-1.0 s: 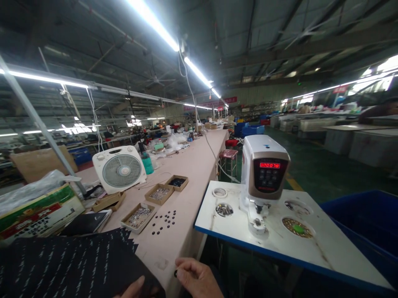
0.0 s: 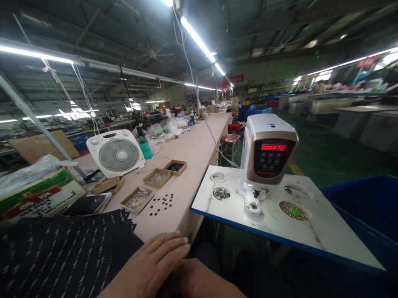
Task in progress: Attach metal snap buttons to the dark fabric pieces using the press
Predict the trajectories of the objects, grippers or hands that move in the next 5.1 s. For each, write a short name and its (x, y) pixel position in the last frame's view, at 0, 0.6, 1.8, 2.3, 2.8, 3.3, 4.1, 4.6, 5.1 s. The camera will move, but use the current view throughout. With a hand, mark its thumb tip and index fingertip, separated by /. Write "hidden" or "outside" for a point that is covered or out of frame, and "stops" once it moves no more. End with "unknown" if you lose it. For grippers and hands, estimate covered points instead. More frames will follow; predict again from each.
dark fabric piece with white lettering: (87, 265) (158, 297) (199, 297) outside outside outside (217, 243) (226, 268) outside
left hand: outside/(191, 253) (164, 237)/(171, 229) (189, 237)/(194, 241) (189, 270)/(200, 269) (203, 274)/(206, 236) (201, 281)/(206, 267) unknown
right hand: outside (177, 257)/(176, 261) (209, 230)/(208, 235) (207, 269)/(207, 274) (206, 259)/(206, 264) (206, 249)/(204, 252) (220, 248)/(218, 244) unknown

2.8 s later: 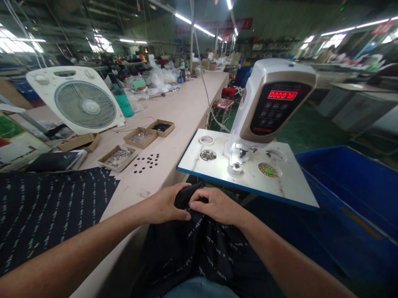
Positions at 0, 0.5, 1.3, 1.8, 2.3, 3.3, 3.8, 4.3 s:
dark fabric piece with white lettering: (196, 240) (197, 239) (201, 193) (208, 212) (215, 236) (206, 244) (198, 250) (193, 252)
black snap button cap: hidden hidden hidden hidden hidden (213, 224) (205, 234) (200, 245)
left hand: (189, 216)/(193, 188) (187, 220)/(191, 211) unknown
right hand: (192, 205)/(192, 209) (192, 197)/(191, 200) (206, 196)/(205, 193) unknown

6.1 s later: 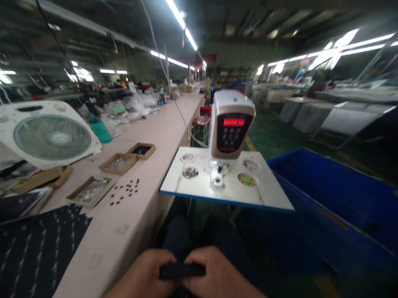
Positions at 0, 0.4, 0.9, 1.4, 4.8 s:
dark fabric piece with white lettering: (182, 275) outside outside outside hidden
left hand: (176, 280)/(170, 288) (177, 283)/(165, 289) (172, 293)/(165, 294) (173, 277)/(173, 277) unknown
right hand: (186, 282)/(181, 280) (181, 279)/(178, 282) (177, 280)/(176, 284) (175, 269)/(178, 266) (106, 218)/(101, 221)

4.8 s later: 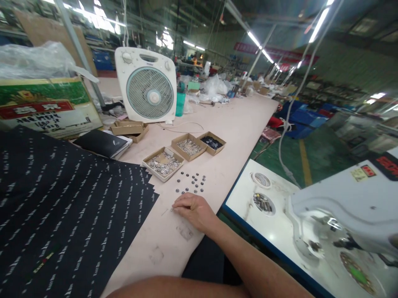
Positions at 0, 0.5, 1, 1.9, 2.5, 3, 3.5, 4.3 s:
dark fabric piece with white lettering: hidden hidden (219, 265) outside outside outside outside outside
small silver snap part: hidden (183, 210) (197, 210) (331, 256) (331, 253) (332, 252) hidden hidden
right hand: (175, 210)/(171, 211) (183, 212)/(183, 204) (196, 213)/(197, 210) (336, 254)/(335, 257) (335, 251)/(340, 256) (339, 252)/(344, 255) (336, 279)/(313, 270) (347, 287)/(325, 279)

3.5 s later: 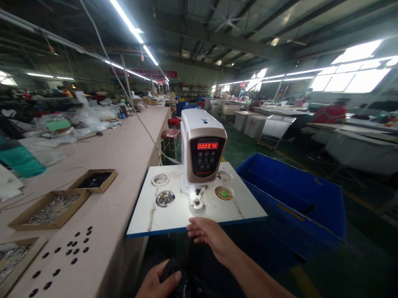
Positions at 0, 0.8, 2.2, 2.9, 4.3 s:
dark fabric piece with white lettering: (180, 280) (202, 260) (204, 241) stops
left hand: (184, 269)/(187, 270) (202, 221)/(202, 222) (200, 201)/(197, 202) (200, 200)/(197, 202) (197, 202)/(198, 199)
right hand: (194, 218)/(188, 222) (200, 216)/(196, 221) (199, 200)/(197, 195) (202, 200)/(196, 200) (200, 202)/(197, 200)

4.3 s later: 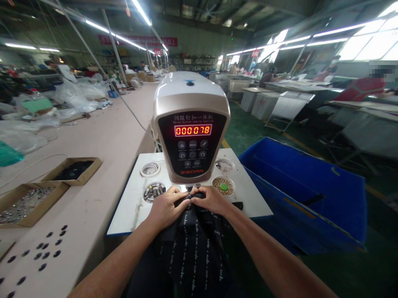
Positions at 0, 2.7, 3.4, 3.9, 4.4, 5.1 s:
left hand: (188, 200)/(191, 194) outside unknown

